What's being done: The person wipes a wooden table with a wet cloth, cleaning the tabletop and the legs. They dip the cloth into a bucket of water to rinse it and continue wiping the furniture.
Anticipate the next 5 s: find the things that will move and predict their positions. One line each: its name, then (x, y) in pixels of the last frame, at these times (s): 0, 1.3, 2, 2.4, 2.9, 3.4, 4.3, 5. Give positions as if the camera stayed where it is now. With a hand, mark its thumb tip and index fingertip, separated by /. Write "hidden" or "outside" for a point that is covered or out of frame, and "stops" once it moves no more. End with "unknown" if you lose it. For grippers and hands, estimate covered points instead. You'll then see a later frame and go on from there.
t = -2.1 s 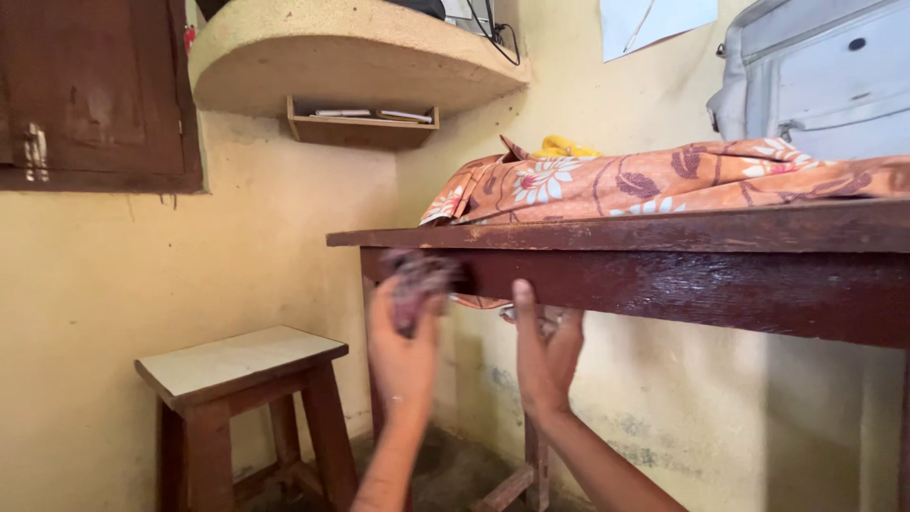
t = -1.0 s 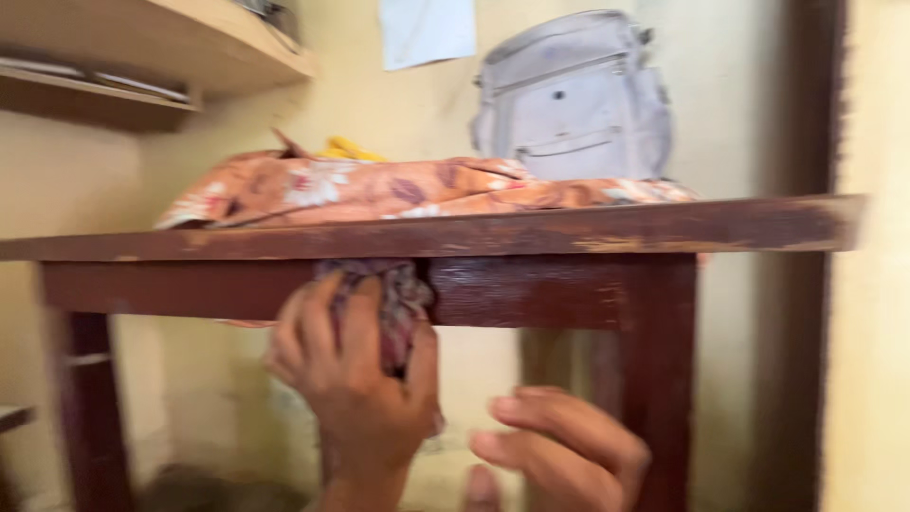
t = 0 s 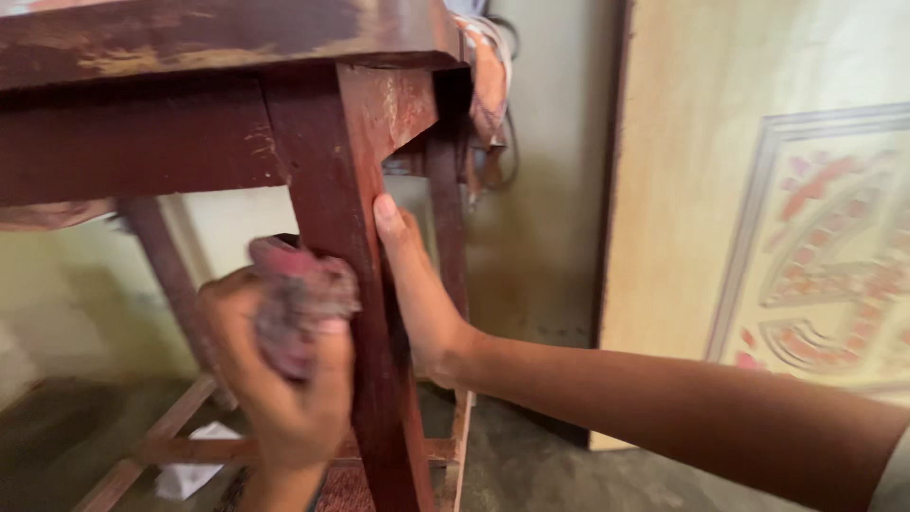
red checkered cloth: (299, 302) (412, 381) (262, 392) (237, 388) (382, 382) (401, 417) (364, 427) (429, 424)
left hand: (331, 313)/(288, 278) (316, 356)/(324, 364) (273, 369)/(262, 367) (240, 362)/(234, 363) (312, 331)/(324, 328) (357, 416)/(358, 395) (344, 404)/(353, 400) (436, 392)/(435, 388)
right hand: (391, 200)/(359, 193) (406, 325)/(414, 326) (314, 335)/(290, 347) (321, 337)/(312, 335) (349, 346)/(347, 332) (382, 359)/(387, 367) (405, 372)/(403, 373) (429, 373)/(438, 360)

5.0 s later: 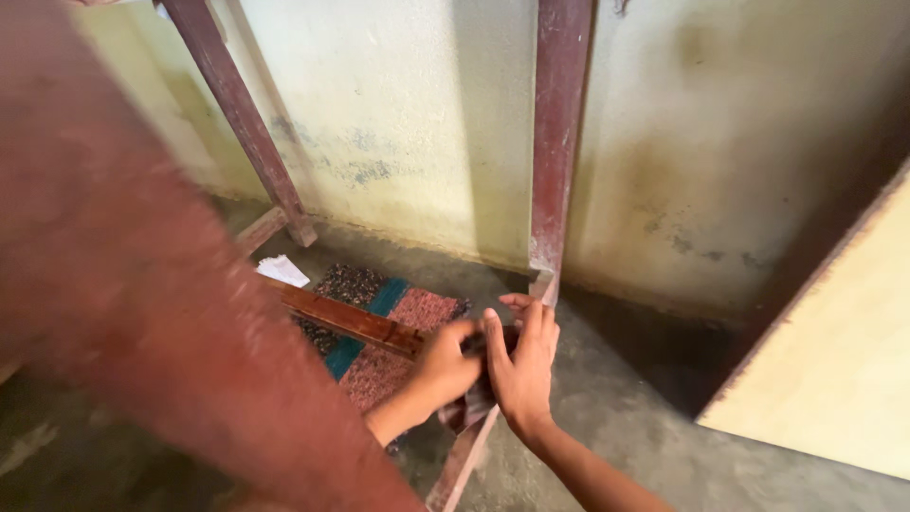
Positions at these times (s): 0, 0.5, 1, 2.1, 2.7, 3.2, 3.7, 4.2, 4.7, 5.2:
red checkered cloth: (476, 384) (483, 408) (541, 415) outside outside (532, 445) (532, 463) (513, 470) (557, 323) (542, 343)
left hand: (496, 342)/(498, 333) (421, 356)/(422, 320) (418, 410)/(434, 362) (409, 350)/(476, 407) (406, 364)/(462, 422) (421, 355)/(467, 398) (447, 367)/(475, 411) (496, 368)/(501, 354) (519, 379)/(520, 334) (509, 328)/(513, 320)
right hand: (488, 318)/(507, 299) (463, 421)/(466, 396) (462, 424)/(460, 398) outside/(439, 509) outside (528, 439)/(538, 431) (540, 423)/(547, 408) (512, 471)/(523, 457) (570, 310)/(576, 302) (535, 341)/(538, 327)

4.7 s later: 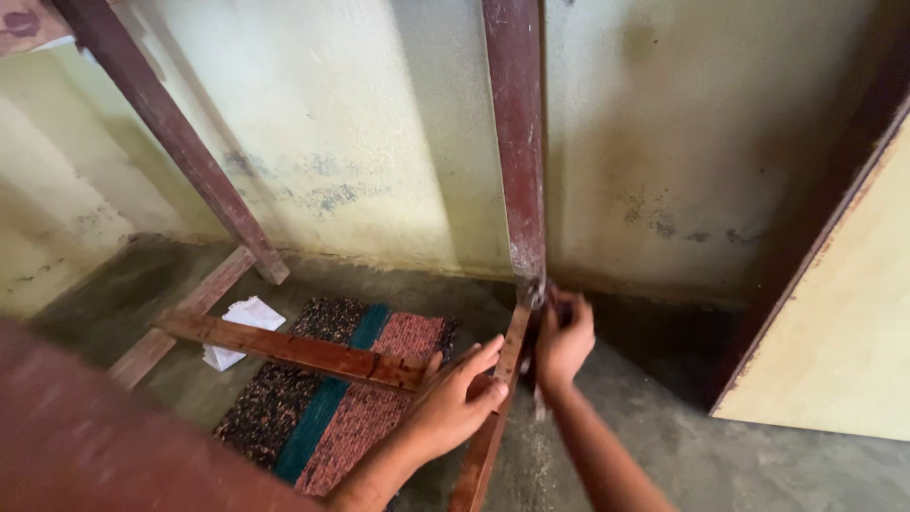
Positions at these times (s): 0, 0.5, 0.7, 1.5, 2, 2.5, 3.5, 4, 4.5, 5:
red checkered cloth: (540, 320) (523, 345) (527, 281) (556, 305) (524, 440) (524, 282) (628, 508) (450, 411) (189, 468) outside
left hand: (502, 387)/(500, 339) (488, 333)/(492, 323) (478, 327)/(476, 316) (476, 353)/(472, 345) (459, 351)/(459, 352) (481, 350)/(469, 344) (445, 377)/(457, 386) (443, 380)/(425, 366) (108, 343)/(157, 325) outside
right hand: (552, 305)/(557, 295) (516, 343)/(517, 329) (522, 289)/(522, 274) (534, 301)/(530, 290) (493, 391)/(489, 374) (517, 286)/(513, 279) (625, 437)/(612, 432) (521, 388)/(521, 327) (268, 429)/(302, 358) (151, 455)/(153, 348)

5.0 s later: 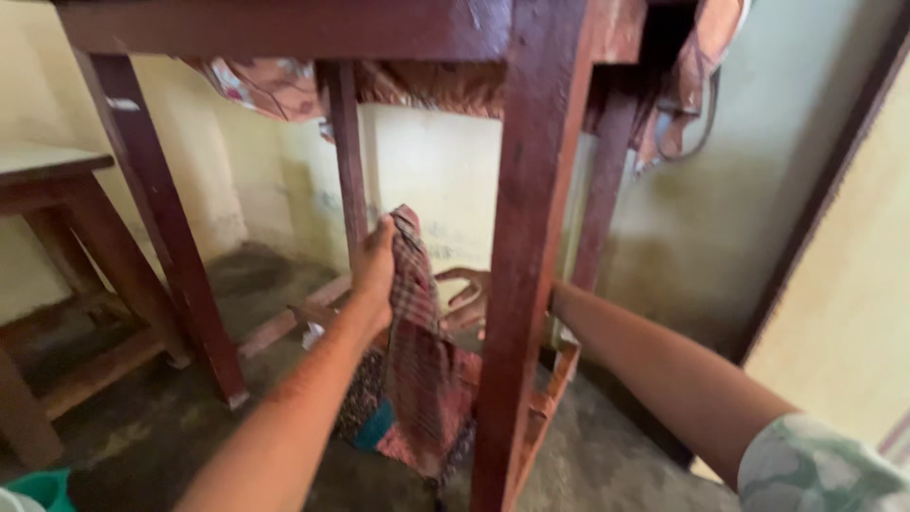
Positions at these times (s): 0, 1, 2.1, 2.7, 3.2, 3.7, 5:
red checkered cloth: (419, 348) (321, 335) (74, 317) outside outside outside outside
left hand: (388, 219)/(408, 233) (313, 265)/(310, 283) outside/(32, 235) outside outside outside outside
right hand: (458, 315)/(444, 282) (416, 236)/(396, 252) outside/(82, 225) outside outside outside outside

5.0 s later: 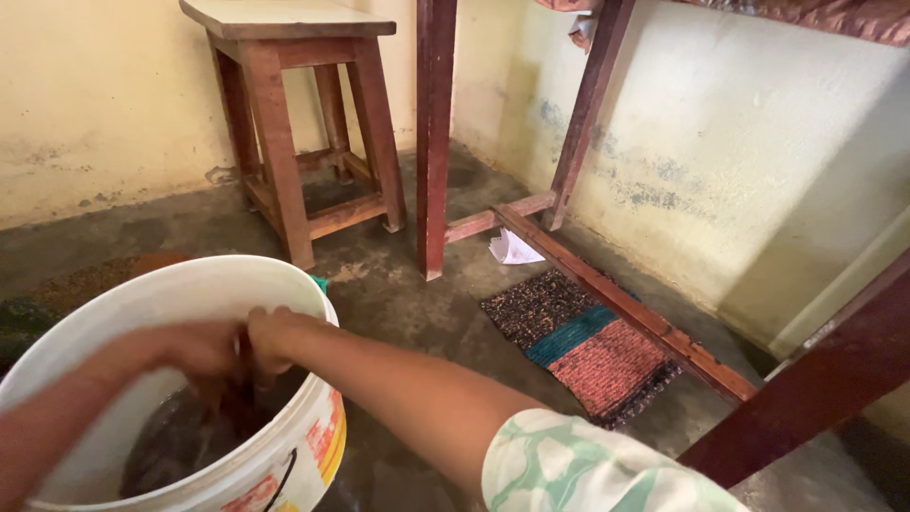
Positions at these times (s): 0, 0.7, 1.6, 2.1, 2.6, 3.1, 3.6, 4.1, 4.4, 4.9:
red checkered cloth: (239, 381) (172, 353) (214, 318) (234, 309) (232, 342) (225, 356) (218, 274) (173, 312) (175, 310) (203, 328)
left hand: (248, 385)/(255, 373) (169, 283)/(162, 280) (201, 294)/(210, 278) (182, 330)/(217, 251) (217, 348)/(242, 319) (235, 377)/(206, 377) (187, 357)/(168, 246) (196, 314)/(179, 301) (161, 305)/(160, 297) (228, 348)/(213, 354)
right hand: (263, 384)/(259, 322) (239, 327)/(244, 313) (195, 394)/(250, 301) (223, 331)/(231, 341) (216, 397)/(243, 370) (236, 352)/(239, 346) (189, 307)/(224, 333) (114, 375)/(192, 371) (171, 331)/(189, 317) (207, 322)/(204, 284)

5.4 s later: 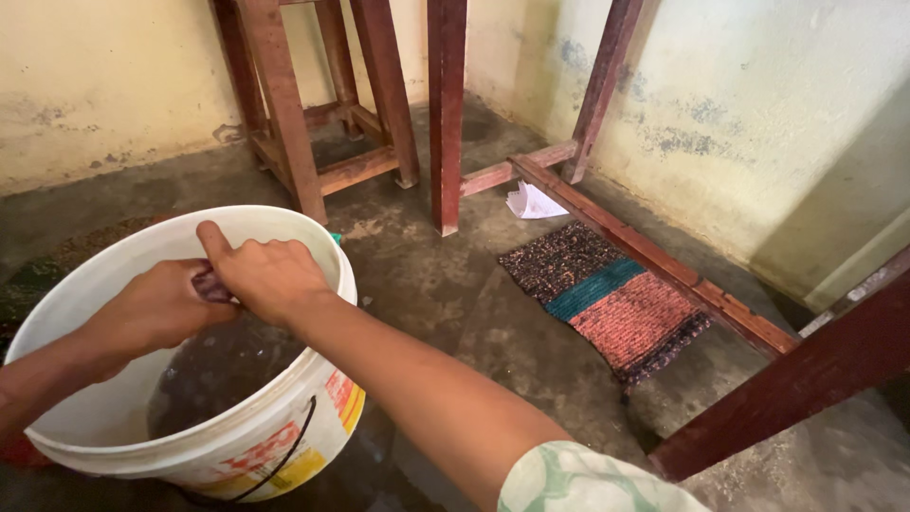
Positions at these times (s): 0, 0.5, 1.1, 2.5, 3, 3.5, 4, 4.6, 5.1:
red checkered cloth: (212, 286) (215, 300) (211, 289) (245, 185) (302, 156) (331, 131) (305, 138) (127, 128) outside
left hand: (242, 313)/(228, 308) (246, 325)/(238, 324) (247, 320)/(237, 294) (159, 199)/(180, 205) (136, 8)/(153, 21) outside (221, 35)/(209, 59) outside outside
right hand: (238, 277)/(220, 239) (234, 303)/(205, 254) (233, 281)/(217, 241) (334, 113)/(328, 122) (373, 181)/(370, 116) (288, 13)/(292, 29) (243, 41)/(261, 6) (288, 53)/(284, 66) (175, 101)/(198, 11)

